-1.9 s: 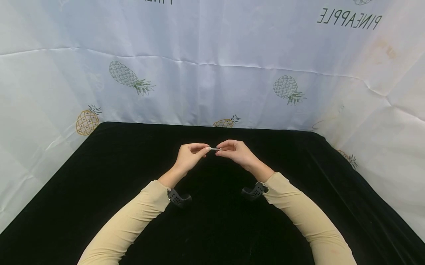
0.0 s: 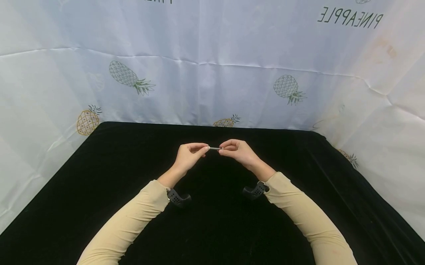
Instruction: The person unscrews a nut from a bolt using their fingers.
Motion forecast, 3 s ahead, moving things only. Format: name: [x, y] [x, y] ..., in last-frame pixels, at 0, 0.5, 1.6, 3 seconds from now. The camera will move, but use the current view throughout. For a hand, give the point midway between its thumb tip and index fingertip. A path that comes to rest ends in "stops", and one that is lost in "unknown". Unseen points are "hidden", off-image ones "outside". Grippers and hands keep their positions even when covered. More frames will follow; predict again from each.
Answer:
silver metal bolt: [213, 148] [212, 149] [206, 151] [202, 161]
small silver nut: [221, 149] [224, 150] [232, 153] [231, 161]
left hand: [207, 148] [207, 148] [200, 151] [197, 160]
right hand: [220, 150] [222, 150] [230, 154] [230, 163]

